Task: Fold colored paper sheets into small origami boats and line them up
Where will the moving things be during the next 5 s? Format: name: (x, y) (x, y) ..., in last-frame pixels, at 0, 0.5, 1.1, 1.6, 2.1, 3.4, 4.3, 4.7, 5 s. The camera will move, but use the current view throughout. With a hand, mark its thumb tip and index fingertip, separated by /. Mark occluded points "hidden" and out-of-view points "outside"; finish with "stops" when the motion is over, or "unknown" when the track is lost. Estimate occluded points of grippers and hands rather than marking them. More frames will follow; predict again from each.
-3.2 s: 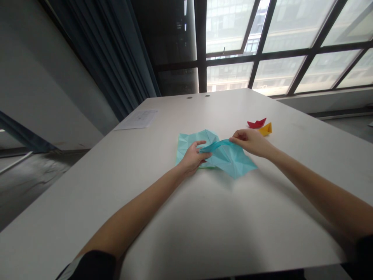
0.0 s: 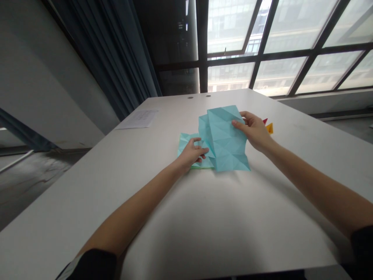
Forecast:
light blue paper sheet: (225, 138) (208, 148) (210, 152) (203, 151) (203, 149) (197, 134) stops
yellow origami paper: (270, 128) (270, 128) (270, 128) (270, 128) (272, 134) (213, 135) (218, 135) (216, 138) (219, 137)
left hand: (209, 148)/(202, 139) (181, 159)/(190, 154) (198, 167)/(201, 163) (209, 174)/(211, 161) (207, 170)/(207, 159) (210, 143)/(210, 145) (217, 147)/(216, 142) (220, 156)/(219, 146) (217, 151)/(209, 158)
right hand: (232, 122)/(233, 119) (222, 137)/(220, 130) (223, 144)/(219, 133) (245, 133)/(247, 128) (264, 136)/(267, 134) (220, 150)/(218, 149) (219, 145)/(219, 149) (221, 141)/(221, 145) (224, 133)/(225, 138)

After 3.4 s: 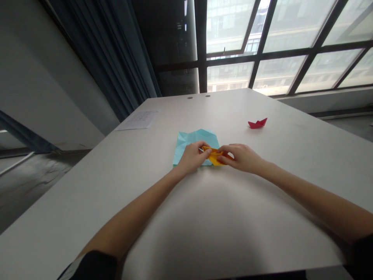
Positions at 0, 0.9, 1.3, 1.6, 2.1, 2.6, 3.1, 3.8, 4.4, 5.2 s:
yellow origami paper: (213, 156) (220, 161) (218, 166) (223, 166) (214, 157) (212, 150) (212, 148) (219, 155) (223, 155) (214, 138)
left hand: (210, 150)/(211, 151) (218, 155)/(216, 148) (221, 164)/(219, 153) (218, 158)/(209, 165) (211, 150)/(204, 160) (203, 147)/(201, 153) (202, 138)/(203, 142) (209, 141)/(211, 147) (217, 146)/(211, 147) (201, 143)/(202, 141)
right hand: (221, 157)/(219, 156) (219, 153)/(220, 156) (221, 148)/(222, 151) (224, 140)/(226, 145) (221, 163)/(223, 159) (222, 157)/(221, 155) (225, 150)/(222, 148) (222, 152)/(224, 153) (225, 153)/(220, 150) (230, 141)/(231, 131)

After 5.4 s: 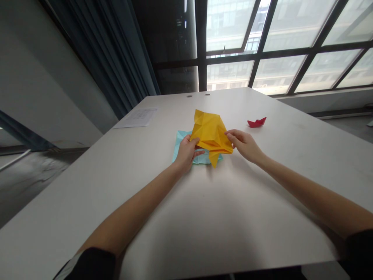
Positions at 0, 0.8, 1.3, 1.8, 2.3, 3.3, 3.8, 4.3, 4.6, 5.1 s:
yellow origami paper: (211, 135) (209, 133) (220, 150) (228, 140) (228, 140) (221, 142) (212, 139) (204, 141) (201, 149) (202, 148)
left hand: (201, 139)/(200, 136) (195, 140)/(193, 135) (207, 143)/(201, 141) (217, 153)/(211, 146) (217, 154)/(213, 155) (201, 142)/(201, 143) (187, 131)/(186, 132) (183, 134)/(178, 124) (180, 143)/(186, 141) (202, 156)/(202, 155)
right hand: (227, 136)/(224, 137) (233, 139)/(231, 140) (224, 142)/(221, 140) (234, 132)/(232, 134) (234, 132)/(230, 133) (233, 135)/(230, 135) (232, 134)/(229, 135) (223, 139)/(229, 126) (221, 147)/(221, 133) (219, 152)/(216, 148)

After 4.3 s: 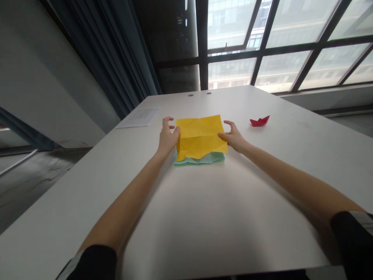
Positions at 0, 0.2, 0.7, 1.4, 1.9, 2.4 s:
yellow origami paper: (200, 138) (199, 145) (199, 145) (198, 148) (194, 148) (194, 148)
left hand: (179, 129)/(175, 120) (177, 139)/(183, 137) (198, 151)/(198, 150) (207, 160)/(203, 146) unknown
right hand: (217, 135)/(224, 122) (216, 142)/(217, 129) (214, 147)/(212, 144) (210, 145)/(212, 134) (232, 128)/(236, 124) (242, 127)/(241, 127)

